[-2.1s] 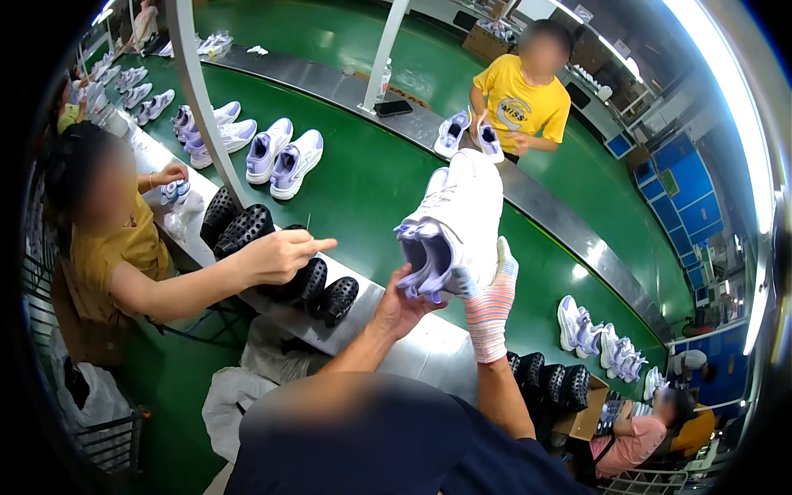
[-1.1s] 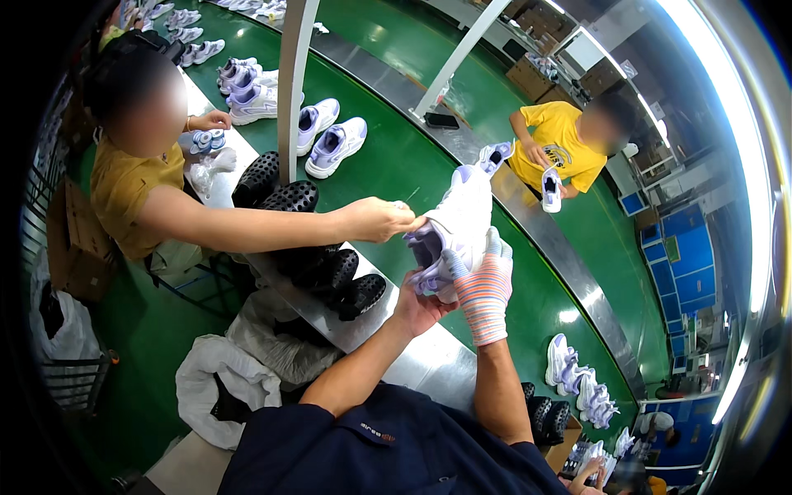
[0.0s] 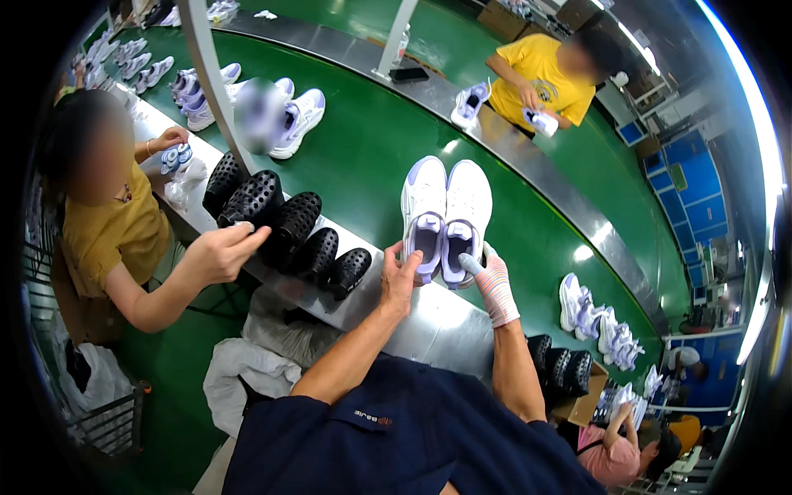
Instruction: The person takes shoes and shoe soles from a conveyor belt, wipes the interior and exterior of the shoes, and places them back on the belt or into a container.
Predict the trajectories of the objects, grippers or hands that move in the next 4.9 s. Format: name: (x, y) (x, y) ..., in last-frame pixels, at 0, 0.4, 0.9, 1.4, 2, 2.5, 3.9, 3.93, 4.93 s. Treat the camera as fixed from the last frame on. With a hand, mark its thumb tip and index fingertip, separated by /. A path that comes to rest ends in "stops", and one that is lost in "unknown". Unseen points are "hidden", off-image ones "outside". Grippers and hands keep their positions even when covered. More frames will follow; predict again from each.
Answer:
white and lavender sneaker: (423, 217) (413, 273) (416, 264) (416, 273) (410, 274) (408, 282) (375, 168) stops
white and lavender sneaker: (467, 219) (443, 289) (442, 290) (446, 290) (446, 281) (448, 284) (406, 183) stops
left hand: (420, 252)/(407, 244) (403, 308)/(386, 294) (412, 288)/(421, 272) (398, 319)/(384, 298) (406, 326)/(409, 307) (378, 334)/(378, 322) (299, 405)/(295, 410) (297, 400)/(294, 405) (327, 365)/(329, 358)
right hand: (458, 254)/(472, 242) (441, 318)/(444, 315) (450, 309)/(457, 295) (454, 326)/(463, 321) (424, 326)/(433, 308) (407, 331)/(416, 309) (454, 390)/(459, 395) (451, 405)/(456, 409) (564, 308)/(566, 308)

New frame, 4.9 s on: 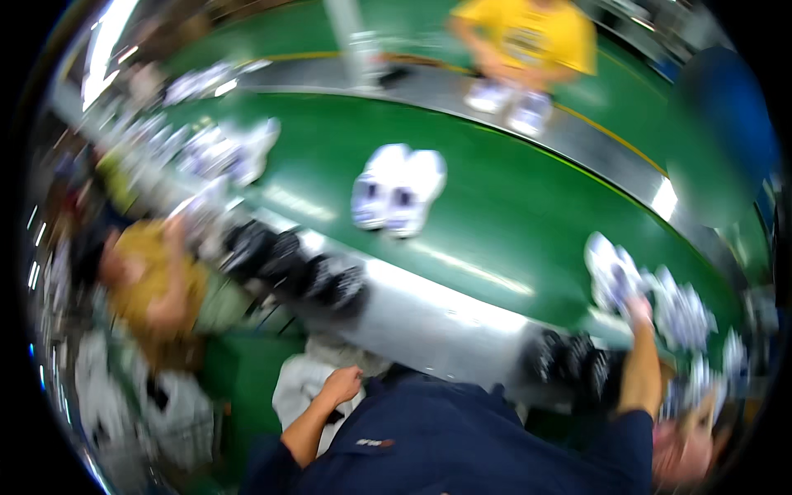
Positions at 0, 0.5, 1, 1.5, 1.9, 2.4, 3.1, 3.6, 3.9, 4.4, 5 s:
white and lavender sneaker: (603, 269) (602, 275) (553, 243) (435, 324) (437, 324) (440, 323) (432, 304) stops
white and lavender sneaker: (625, 280) (627, 278) (578, 256) (462, 322) (465, 320) (468, 319) (472, 308) (465, 308) (468, 334) (479, 328) (482, 329)
left hand: (356, 377)/(361, 371) (373, 427)/(374, 423) (365, 397)/(367, 390) (383, 366)/(388, 354) (378, 365)/(383, 355) (385, 367)/(388, 359) (432, 350)/(433, 329) (467, 317)/(470, 311) (472, 298)/(471, 296) (475, 318)/(469, 309) (478, 319)/(475, 310)
right hand: (619, 296)/(623, 295) (615, 273)/(620, 269) (581, 249)/(585, 234) (487, 323)/(499, 321) (479, 324)/(494, 325) (479, 326)/(494, 325) (461, 325)/(472, 323) (466, 337)/(482, 336) (477, 337)/(485, 337) (498, 360)/(508, 358) (567, 371)/(578, 376)

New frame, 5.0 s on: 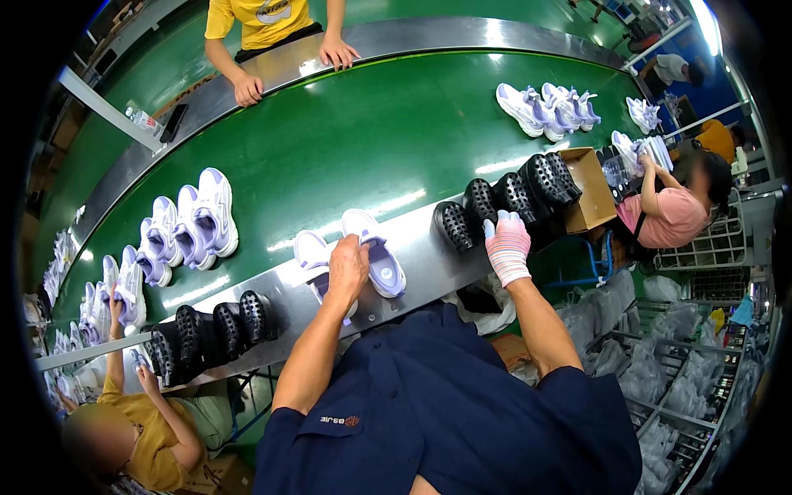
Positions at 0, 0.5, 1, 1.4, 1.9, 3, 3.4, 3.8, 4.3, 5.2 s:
black perforated shoe insert: (481, 204) (423, 265) (401, 280) (393, 259) (393, 255) hidden hidden hidden hidden hidden
black perforated shoe insert: (257, 316) (257, 316) (257, 316) (257, 316) (257, 316) (235, 320) (326, 320) (359, 309) (357, 269) hidden
left hand: (366, 247)/(358, 243) (414, 239)/(411, 222) (372, 246)/(365, 227) (381, 249)/(385, 242) (383, 258)/(384, 236) (256, 344)/(234, 346) (293, 315)/(266, 299) (326, 277)/(331, 275) (336, 262)/(330, 259) (344, 291)/(312, 268)
right hand: (487, 222)/(501, 218) (440, 271)/(442, 270) (408, 293)/(430, 288) (398, 271)/(403, 254) (389, 264)/(405, 255) (344, 293)/(346, 283) (329, 328)/(317, 324) (360, 330)/(376, 308) (362, 285)/(375, 273) (352, 275)/(354, 262)

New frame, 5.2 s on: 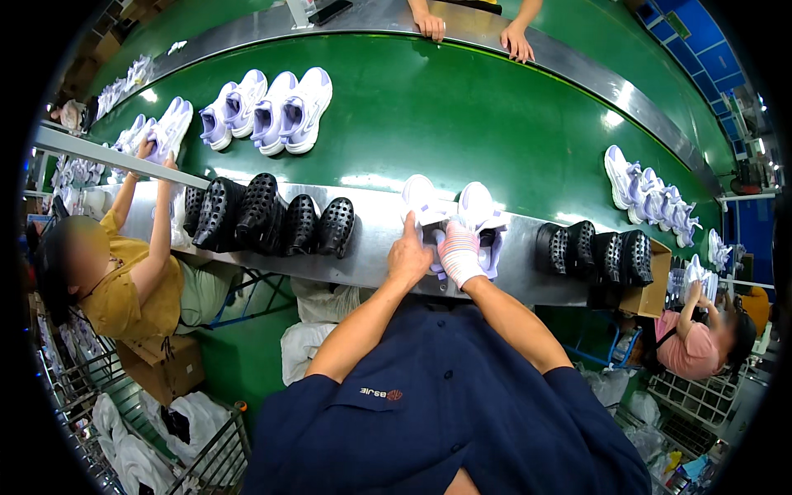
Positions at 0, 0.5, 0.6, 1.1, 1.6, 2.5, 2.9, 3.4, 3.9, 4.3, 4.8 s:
white and lavender sneaker: (424, 217) (424, 223) (428, 220) (406, 183) (415, 6) stops
white and lavender sneaker: (480, 226) (480, 226) (480, 226) (450, 195) (408, 125) stops
white and lavender sneaker: (618, 176) (618, 176) (618, 176) (618, 176) (618, 176) (601, 173) (583, 137) (475, 185) (430, 216) stops
white and lavender sneaker: (637, 191) (637, 191) (637, 191) (637, 191) (637, 191) (617, 193) (600, 158) (510, 196) (460, 225) (471, 246) (472, 233)
left hand: (427, 250)/(407, 212) (423, 271)/(420, 237) (438, 282)/(447, 253) (438, 239)/(433, 228) (424, 214)/(426, 191) (440, 279)/(440, 242) (444, 271)/(440, 238) (482, 230)/(464, 196) (464, 242)/(464, 226) (469, 211)/(456, 214) (469, 224)/(463, 211)
right hand: (441, 239)/(449, 229) (494, 253)/(506, 245) (502, 249)/(513, 243) (478, 264)/(480, 259) (573, 237)/(572, 231) (622, 190)/(622, 192) (599, 155)/(601, 155) (506, 200)/(505, 191) (469, 257)/(480, 247) (479, 247)/(485, 246) (482, 260)/(487, 254)

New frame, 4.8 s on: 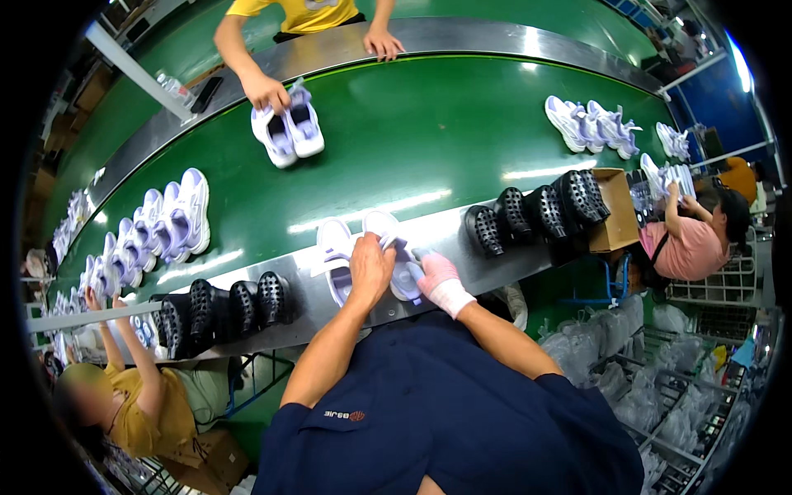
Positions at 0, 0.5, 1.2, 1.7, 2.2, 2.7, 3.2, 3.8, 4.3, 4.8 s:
black perforated shoe insert: (514, 213) (513, 213) (518, 217) (443, 286) (430, 288) (415, 256) (415, 252) hidden hidden hidden
black perforated shoe insert: (273, 297) (273, 297) (273, 297) (273, 297) (273, 297) (273, 297) (273, 297) (274, 295) (291, 280) (358, 312)
left hand: (389, 246)/(380, 235) (391, 249)/(383, 243) (390, 250)/(380, 243) (440, 267)/(433, 235) (394, 256)/(374, 233) (404, 251)/(399, 234) (408, 271)/(387, 253) (298, 314)/(276, 312) (310, 317)/(285, 313) (330, 269)/(337, 271)
right hand: (421, 271)/(425, 262) (508, 233)/(530, 234) (512, 239)/(528, 241) (464, 305)/(472, 297) (437, 298)/(452, 295) (419, 271)/(430, 254) (420, 256)/(426, 248) (432, 272)/(445, 258) (344, 295)/(348, 271) (363, 326)/(373, 295)

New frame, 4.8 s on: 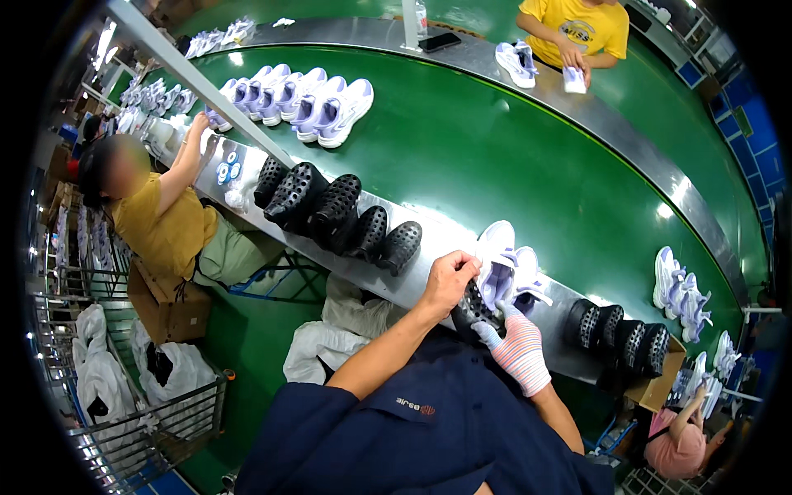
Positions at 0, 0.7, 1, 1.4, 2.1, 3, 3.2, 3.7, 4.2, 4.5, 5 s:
white and lavender sneaker: (495, 261) (491, 262) (483, 263) (481, 271) (482, 265) (471, 167) (441, 143) stops
white and lavender sneaker: (526, 281) (526, 281) (526, 281) (526, 281) (526, 281) (503, 183) (476, 164) stops
black perforated shoe insert: (473, 312) (502, 287) hidden hidden hidden hidden hidden hidden hidden hidden hidden
left hand: (480, 263)/(482, 269) (491, 269)/(493, 265) (486, 272)/(485, 272) (471, 277)/(474, 267) (464, 322)/(475, 302) (485, 206)/(485, 204) (486, 221)/(489, 210) (463, 318)/(472, 293) (460, 322)/(472, 296) (461, 326)/(473, 300) (456, 320)/(468, 295)
right hand: (475, 326)/(493, 308) (501, 299)/(513, 303) (490, 292)/(489, 292) (487, 294)/(500, 288) (536, 315)/(545, 311) (539, 321)/(537, 322) (533, 323)/(531, 324) (508, 311)/(529, 293) unknown

